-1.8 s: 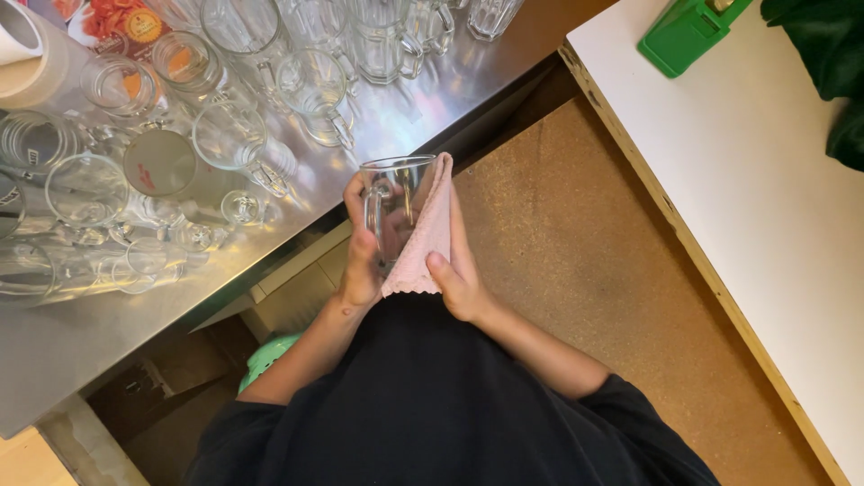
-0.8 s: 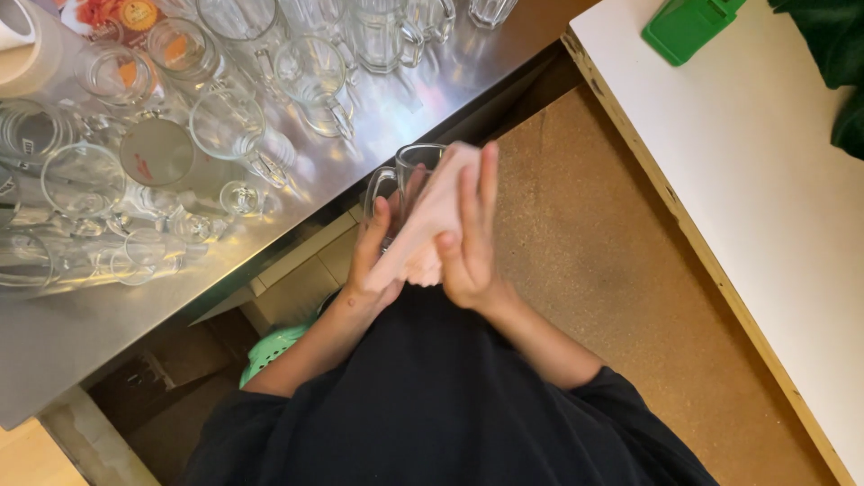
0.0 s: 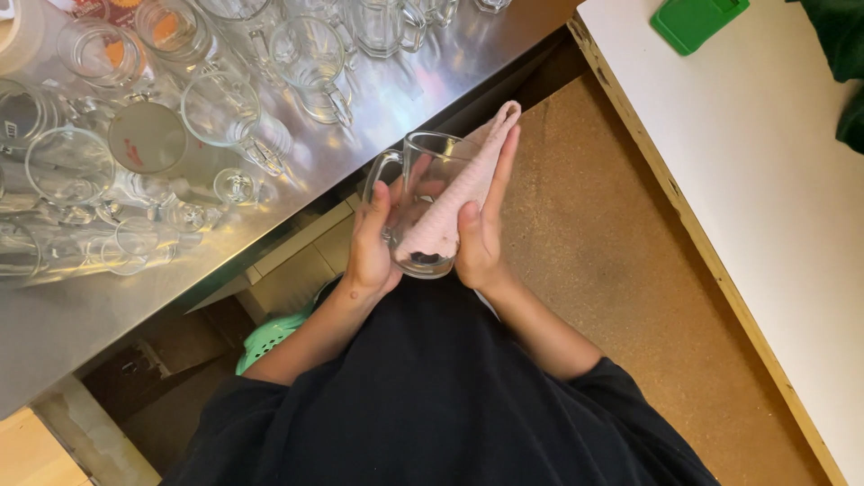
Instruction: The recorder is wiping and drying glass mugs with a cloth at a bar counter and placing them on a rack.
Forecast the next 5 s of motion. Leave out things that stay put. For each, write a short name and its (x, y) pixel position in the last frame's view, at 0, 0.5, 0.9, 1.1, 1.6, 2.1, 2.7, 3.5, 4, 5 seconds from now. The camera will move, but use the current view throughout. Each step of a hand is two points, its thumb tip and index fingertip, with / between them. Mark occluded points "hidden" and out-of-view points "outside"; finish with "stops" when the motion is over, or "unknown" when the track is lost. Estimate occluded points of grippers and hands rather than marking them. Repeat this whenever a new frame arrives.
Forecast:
clear glass mug: (432, 203) (433, 190) (413, 185) (419, 189) (408, 187) (430, 206) (435, 207) (438, 209) (428, 196) (434, 203)
pink cloth: (455, 200) (426, 227) (444, 250) (427, 241) (437, 255) (470, 224) (472, 213) (487, 208) (448, 213) (457, 228)
left hand: (378, 185)/(422, 161) (378, 184)/(424, 156) (355, 174)/(403, 141) (361, 175)/(406, 144) (357, 173)/(400, 140) (379, 188)/(418, 159) (390, 192)/(423, 165) (401, 196)/(432, 166) (392, 190)/(421, 159) (395, 202)/(416, 164)
right hand: (463, 206)/(513, 136) (416, 253)/(474, 175) (419, 254)/(463, 172) (425, 258)/(444, 196) (413, 250)/(463, 182) (426, 231)/(512, 156) (448, 204)/(522, 160) (487, 195)/(532, 135) (438, 248)/(436, 225) (472, 218)/(517, 132)

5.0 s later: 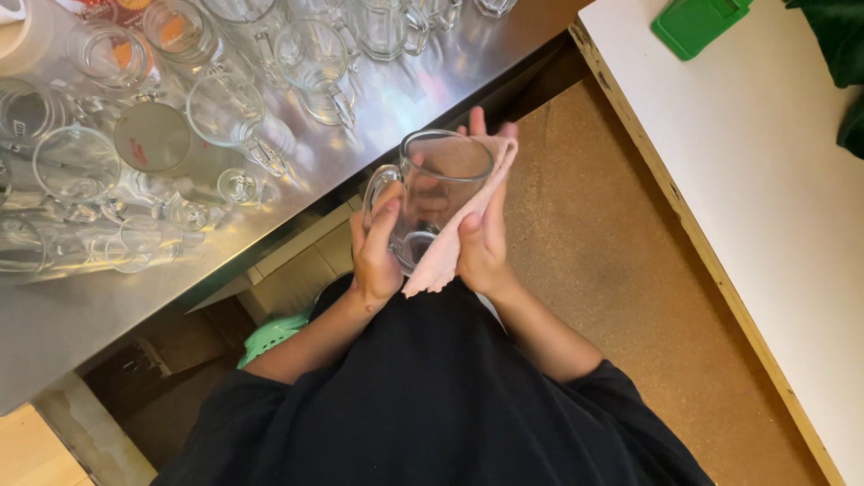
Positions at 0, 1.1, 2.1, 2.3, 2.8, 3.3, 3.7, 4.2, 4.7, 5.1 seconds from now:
clear glass mug: (433, 203) (418, 186) (425, 194) (438, 203) (425, 189) (420, 190) (421, 191) (431, 209) (436, 200) (420, 181)
pink cloth: (455, 227) (443, 237) (441, 220) (474, 199) (446, 206) (460, 220) (443, 198) (445, 203) (422, 210) (408, 224)
left hand: (394, 202)/(416, 164) (376, 182)/(396, 149) (386, 191)/(403, 158) (398, 196)/(418, 162) (382, 183)/(402, 147) (374, 183)/(404, 163) (383, 186)/(403, 148) (401, 190)/(423, 177) (413, 195)/(443, 183) (393, 171)/(437, 161)
right hand: (470, 216)/(515, 133) (460, 231)/(467, 167) (437, 234)/(450, 173) (493, 199)/(509, 127) (436, 238)/(433, 200) (472, 227)/(448, 213) (438, 223)/(463, 158) (467, 162)/(462, 156) (446, 164)/(431, 128) (392, 260)/(376, 214)

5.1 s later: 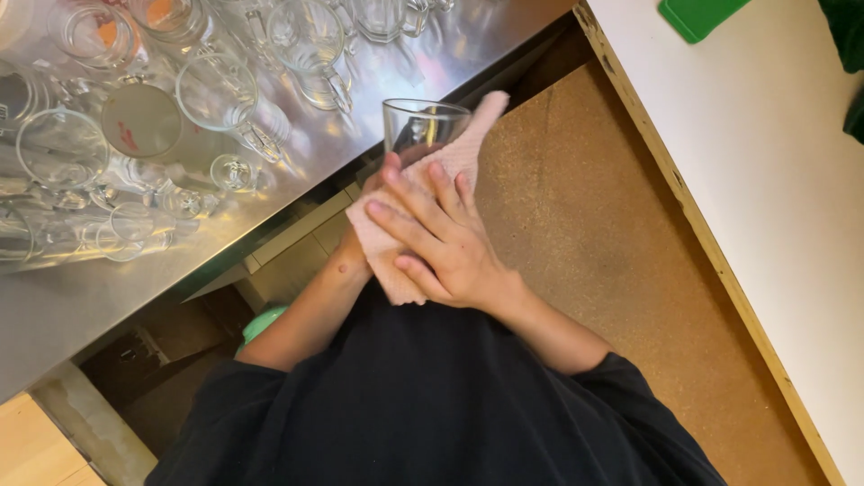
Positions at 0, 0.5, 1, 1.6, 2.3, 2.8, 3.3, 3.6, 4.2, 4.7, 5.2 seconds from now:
clear glass mug: (423, 169) (415, 178) (431, 188) (435, 188) (440, 192) (431, 195) (441, 202) (415, 180) (403, 179) (406, 193) (419, 209)
pink cloth: (412, 213) (441, 228) (453, 191) (439, 204) (430, 235) (454, 243) (457, 205) (429, 238) (427, 243) (431, 227) (434, 237)
left hand: (395, 158)/(440, 148) (381, 168)/(434, 153) (409, 178)/(453, 166) (413, 189)/(453, 167) (396, 191)/(458, 183) (387, 192)/(426, 182) (406, 194)/(442, 184) (378, 174)/(414, 167) (363, 173)/(411, 143) (365, 190)/(419, 155) (394, 229)/(439, 173)
right hand: (396, 250)/(379, 202) (443, 227)/(478, 138) (455, 194)/(508, 110) (418, 223)/(453, 135) (425, 249)/(429, 189) (459, 239)/(481, 216) (457, 201)/(480, 186) (426, 248)/(443, 229) (443, 224)/(457, 215) (454, 191)/(469, 184) (422, 256)/(433, 234)

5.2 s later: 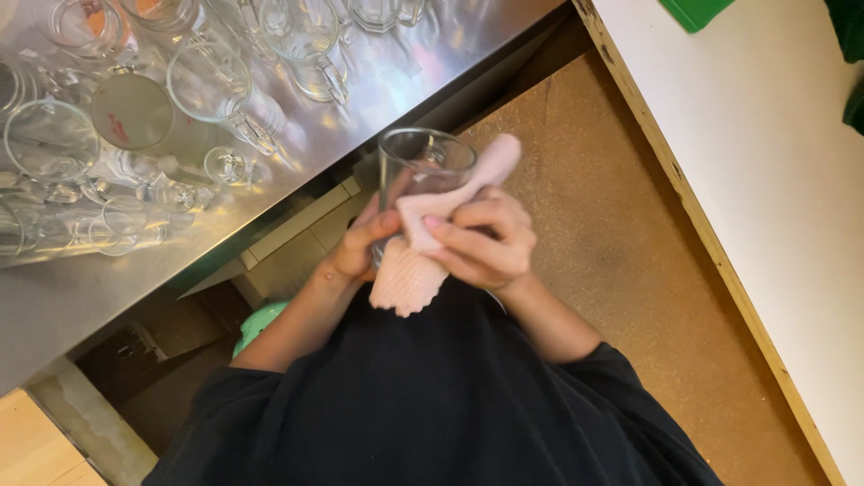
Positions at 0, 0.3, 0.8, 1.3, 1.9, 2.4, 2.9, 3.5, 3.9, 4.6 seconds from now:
clear glass mug: (414, 197) (409, 200) (415, 191) (400, 178) (400, 178) (432, 202) (431, 188) (413, 177) (429, 206) (443, 211)
pink cloth: (429, 225) (439, 221) (436, 211) (419, 230) (437, 242) (449, 227) (427, 260) (427, 239) (447, 187) (449, 201)
left hand: (388, 217)/(435, 161) (376, 205)/(442, 176) (378, 177)/(442, 178) (364, 157)/(429, 150) (367, 166)/(421, 143) (406, 196)/(458, 171) (393, 184)/(449, 166) (380, 165)/(436, 153) (407, 199)/(437, 178) (426, 218)/(449, 204)
right hand: (417, 244)/(429, 221) (455, 204)/(471, 189) (429, 219)/(438, 194) (414, 257)/(416, 236) (446, 219)/(455, 207) (472, 185)/(484, 179) (430, 237)/(436, 227) (441, 215)/(452, 210) (485, 153)/(491, 148) (496, 171)/(495, 179)

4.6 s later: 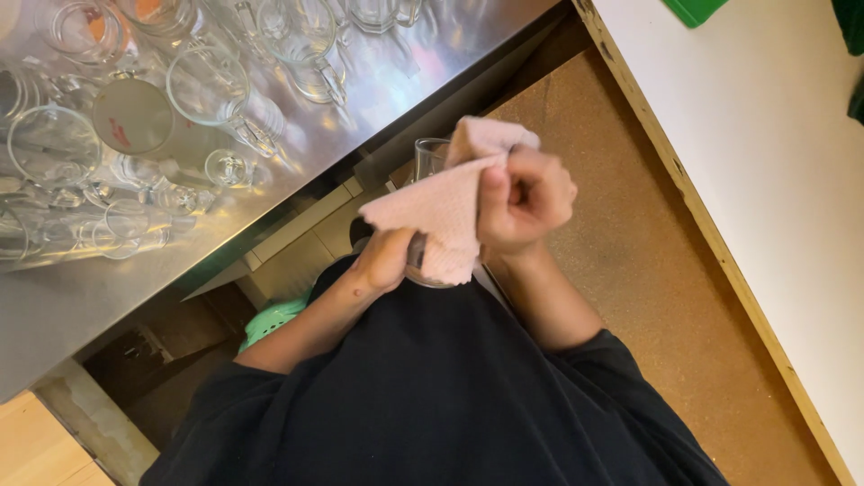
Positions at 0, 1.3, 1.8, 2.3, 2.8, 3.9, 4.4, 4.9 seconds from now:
clear glass mug: (443, 211) (446, 200) (425, 190) (439, 221) (449, 202) (420, 200) (436, 210) (431, 197)
pink cloth: (447, 200) (430, 237) (434, 243) (456, 222) (441, 245) (445, 239) (444, 228) (431, 250)
left hand: (425, 218)/(448, 203) (425, 210)/(451, 182) (394, 197)/(448, 169) (420, 221)/(464, 189) (413, 208)/(459, 179) (386, 200)/(445, 172) (411, 206)/(458, 186) (400, 194)/(454, 173)
right hand: (493, 170)/(493, 177) (428, 233)/(453, 238) (449, 230)/(464, 226) (487, 204)/(498, 208) (438, 269)/(462, 257) (470, 209)/(474, 201) (465, 203)/(481, 209) (427, 260)/(456, 257)

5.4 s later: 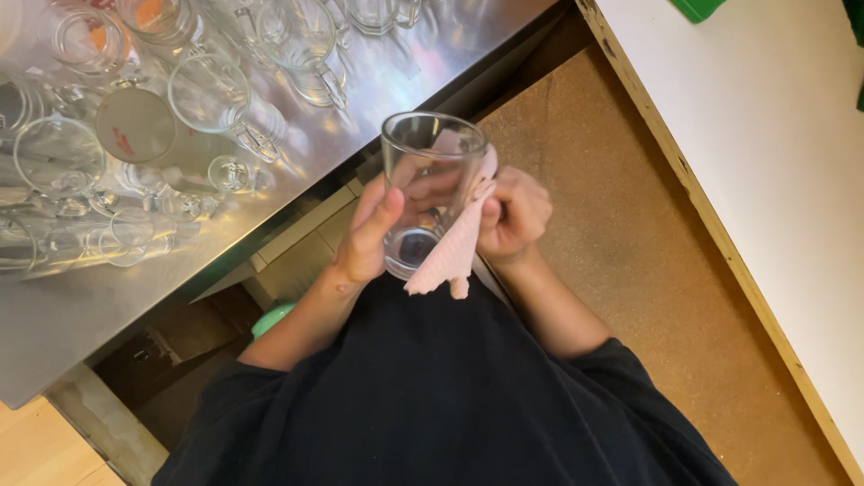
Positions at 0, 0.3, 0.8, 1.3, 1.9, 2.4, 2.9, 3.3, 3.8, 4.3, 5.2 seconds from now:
clear glass mug: (425, 193) (436, 193) (427, 193) (451, 212) (453, 200) (429, 196) (424, 201) (421, 197) (409, 188) (417, 202) (420, 194)
pink cloth: (462, 229) (450, 249) (480, 243) (528, 216) (460, 255) (438, 256) (433, 245) (412, 256) (413, 249) (425, 228) (422, 248)
left hand: (393, 195)/(451, 154) (405, 190)/(456, 161) (400, 205)/(446, 159) (428, 225)/(469, 177) (422, 208)/(468, 174) (390, 204)/(453, 166) (411, 227)/(451, 174) (367, 169)/(452, 168) (362, 179)/(437, 162) (373, 194)/(431, 165) (386, 191)/(430, 164)
right hand: (484, 199)/(481, 192) (468, 278)/(467, 251) (518, 222)/(498, 209) (507, 240)/(522, 191) (483, 275)/(481, 248) (453, 280)/(460, 257) (448, 248)/(453, 236) (409, 295)/(424, 278) (429, 247)/(445, 245) (443, 193)/(461, 201) (428, 236)/(452, 237)

